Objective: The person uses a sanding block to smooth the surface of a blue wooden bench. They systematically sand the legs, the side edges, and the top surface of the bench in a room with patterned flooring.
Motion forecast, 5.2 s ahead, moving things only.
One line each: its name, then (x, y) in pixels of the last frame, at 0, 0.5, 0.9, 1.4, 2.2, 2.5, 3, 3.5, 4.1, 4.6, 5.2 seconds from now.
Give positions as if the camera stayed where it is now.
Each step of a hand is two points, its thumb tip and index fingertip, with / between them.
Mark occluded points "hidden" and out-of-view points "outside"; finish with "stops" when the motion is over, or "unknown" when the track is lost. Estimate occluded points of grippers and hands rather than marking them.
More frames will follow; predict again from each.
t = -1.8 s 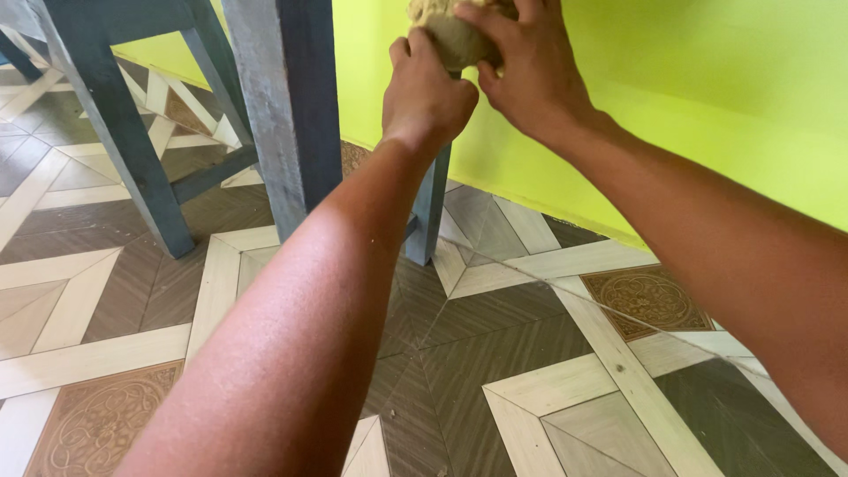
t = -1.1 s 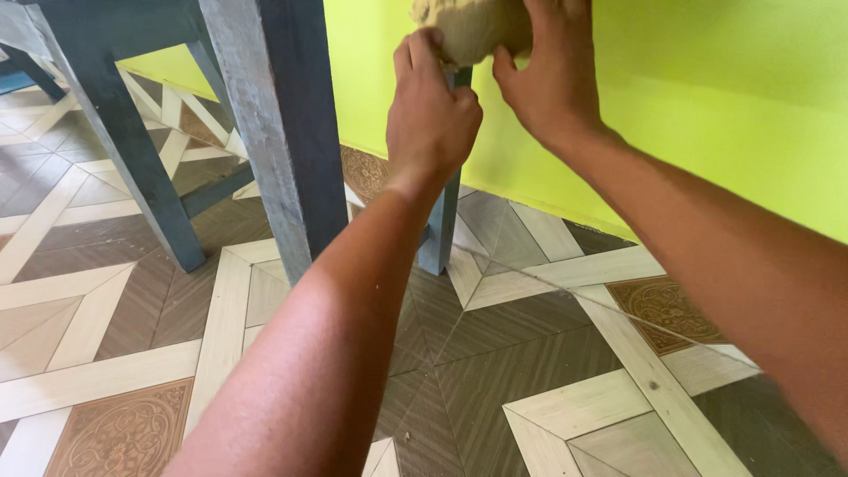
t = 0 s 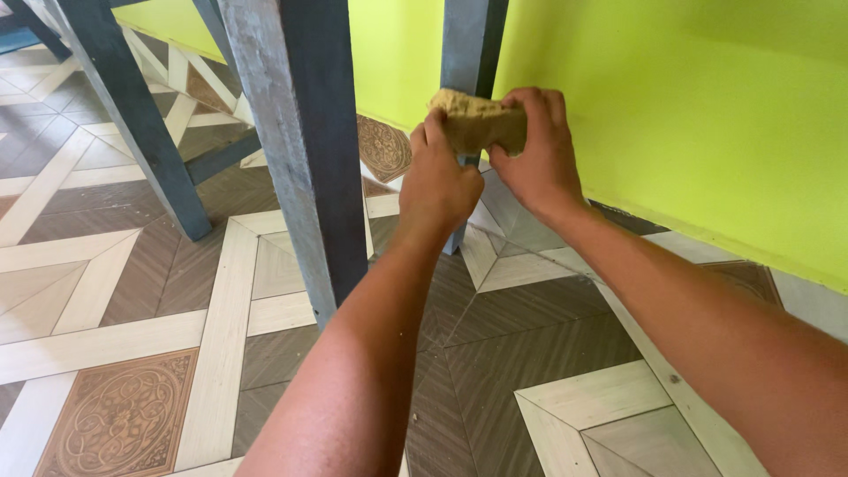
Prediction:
yellowish-tan sanding sponge block: (480, 123) (469, 160) (484, 154) (481, 220) (479, 217) (461, 223) (432, 256) (391, 274) (354, 191) outside outside
left hand: (466, 168)/(433, 110) (457, 185)/(433, 148) (468, 203)/(455, 144) (481, 283)/(466, 220) (491, 288)/(462, 221) (486, 299)/(447, 228) (460, 358)/(425, 277) (395, 367)/(372, 288) (328, 238)/(311, 192) outside (301, 36)/outside
right hand: (496, 148)/(509, 101) (483, 187)/(495, 147) (496, 183)/(519, 144) (483, 237)/(504, 213) (482, 232)/(502, 198) (472, 234)/(479, 198) (440, 265)/(440, 230) (404, 289)/(401, 248) (389, 207)/(386, 156) outside (356, 33)/outside

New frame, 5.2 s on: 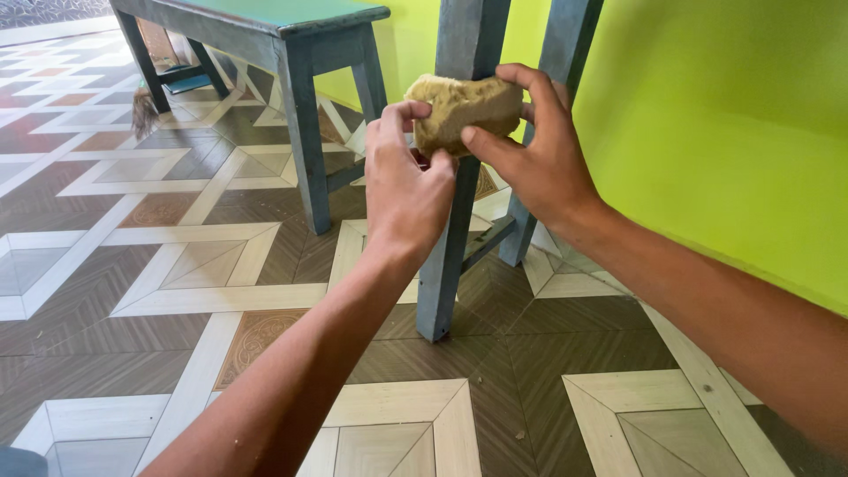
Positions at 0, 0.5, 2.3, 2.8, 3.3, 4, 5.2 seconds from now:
yellowish-tan sanding sponge block: (465, 113) (471, 19) outside outside outside outside outside
left hand: (436, 148)/(421, 107) (432, 50)/(403, 7) outside unknown
right hand: (470, 143)/(501, 77) (491, 90)/outside outside unknown

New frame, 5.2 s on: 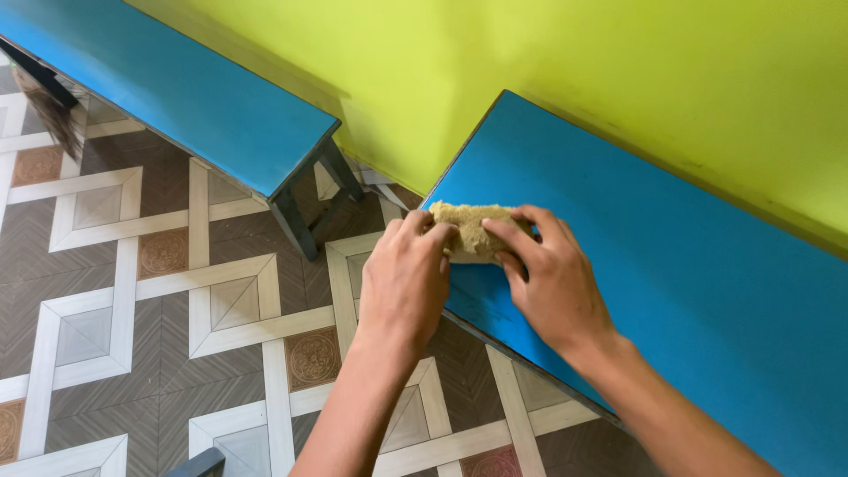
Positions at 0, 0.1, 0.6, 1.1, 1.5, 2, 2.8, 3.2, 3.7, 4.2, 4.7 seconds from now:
yellowish-tan sanding sponge block: (477, 232) (472, 216) (425, 263) (478, 211) (489, 156) (464, 253) (460, 183) (511, 218) (534, 262) (568, 238) (544, 277)
left hand: (442, 257)/(450, 235) (439, 241)/(446, 216) (399, 289)/(396, 259) (459, 232)/(452, 206) (471, 179)/(461, 149) (423, 285)/(434, 251) (445, 208)/(441, 187) (482, 251)/(494, 240) (516, 290)/(515, 282) (551, 264)/(544, 258) (532, 307)/(522, 293)
right hand: (501, 256)/(487, 222) (497, 240)/(482, 205) (440, 290)/(427, 250) (505, 210)/(486, 185) (513, 156)/(498, 130) (485, 290)/(480, 245) (499, 175)/(471, 157) (536, 190)/(516, 192) (552, 241)/(539, 250) (585, 218)/(567, 228) (560, 263)/(556, 267)

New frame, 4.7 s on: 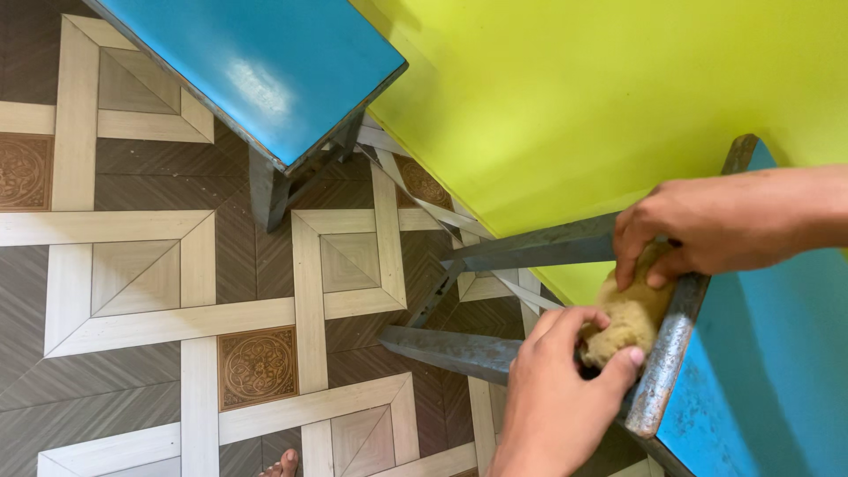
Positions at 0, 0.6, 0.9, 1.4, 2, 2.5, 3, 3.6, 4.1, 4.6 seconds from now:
yellowish-tan sanding sponge block: (631, 307) (647, 259) (627, 320) (679, 172) (733, 287) (706, 222) (692, 216) (675, 332) (691, 181) (699, 235)
left hand: (637, 354)/(601, 324) (650, 302)/(617, 280) (628, 369)/(594, 334) (659, 204)/(651, 175) (691, 316)/(731, 269) (655, 230)/(693, 198) (647, 224)/(681, 196) (619, 343)/(659, 307) (644, 184)/(683, 153) (643, 235)/(681, 209)
right hand: (649, 293)/(625, 290) (664, 242)/(636, 242) (650, 301)/(617, 297) (714, 163)/(676, 148) (730, 326)/(745, 288) (697, 256)/(719, 222) (682, 248)/(700, 217) (657, 368)/(679, 333) (680, 214)/(703, 178) (685, 268)/(710, 237)

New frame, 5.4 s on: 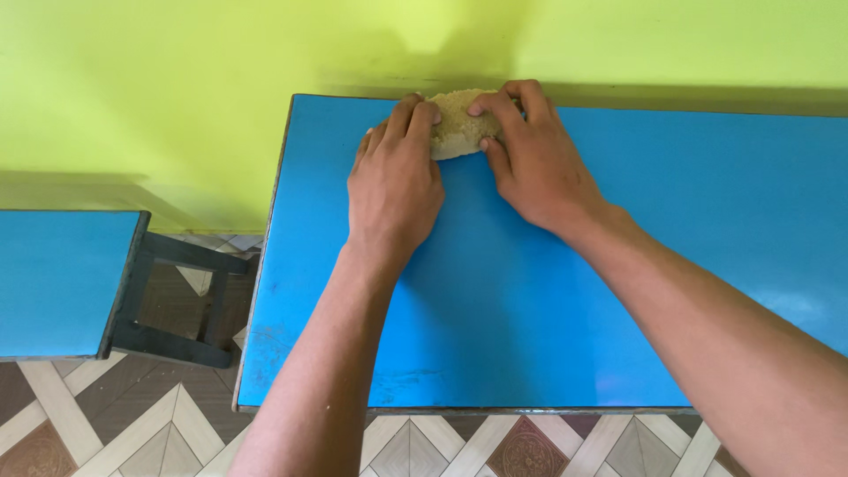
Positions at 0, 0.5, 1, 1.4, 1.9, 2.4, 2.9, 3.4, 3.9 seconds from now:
yellowish-tan sanding sponge block: (461, 123) (525, 210) (616, 160) (626, 120) (645, 263) (707, 172) (760, 63) (782, 106) (768, 113)
left hand: (418, 156)/(432, 113) (474, 250)/(491, 204) (563, 187)/(585, 143) (577, 139)/(599, 109) (585, 278)/(617, 244) (645, 182)/(681, 151) (694, 77)/(731, 45) (716, 124)/(753, 89) (703, 127)/(736, 91)
right hand: (487, 145)/(477, 109) (550, 243)/(547, 203) (632, 192)/(637, 151) (644, 153)/(651, 112) (657, 302)/(670, 263) (723, 203)/(732, 166) (774, 96)/(788, 56) (800, 149)/(819, 102) (772, 157)/(795, 106)

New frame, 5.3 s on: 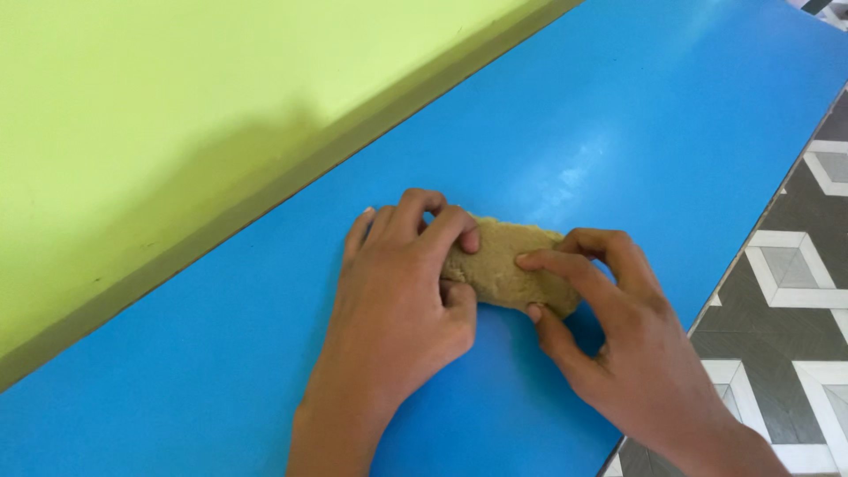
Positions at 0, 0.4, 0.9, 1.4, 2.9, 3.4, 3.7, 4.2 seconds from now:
yellowish-tan sanding sponge block: (506, 265) (519, 217) (497, 109) (528, 222) (527, 244) (514, 295) (511, 320) (492, 299)
left hand: (446, 282)/(461, 247) (466, 247)/(485, 203) (446, 138)/(463, 99) (474, 262)/(492, 215) (482, 273)/(491, 233) (477, 332)/(479, 285) (474, 348)/(474, 303) (458, 371)/(463, 302)
right hand: (534, 307)/(529, 251) (558, 245)/(549, 200) (529, 131)/(516, 96) (567, 248)/(551, 215) (567, 271)/(551, 239) (551, 328)/(539, 290) (531, 358)/(537, 316) (525, 320)/(519, 287)

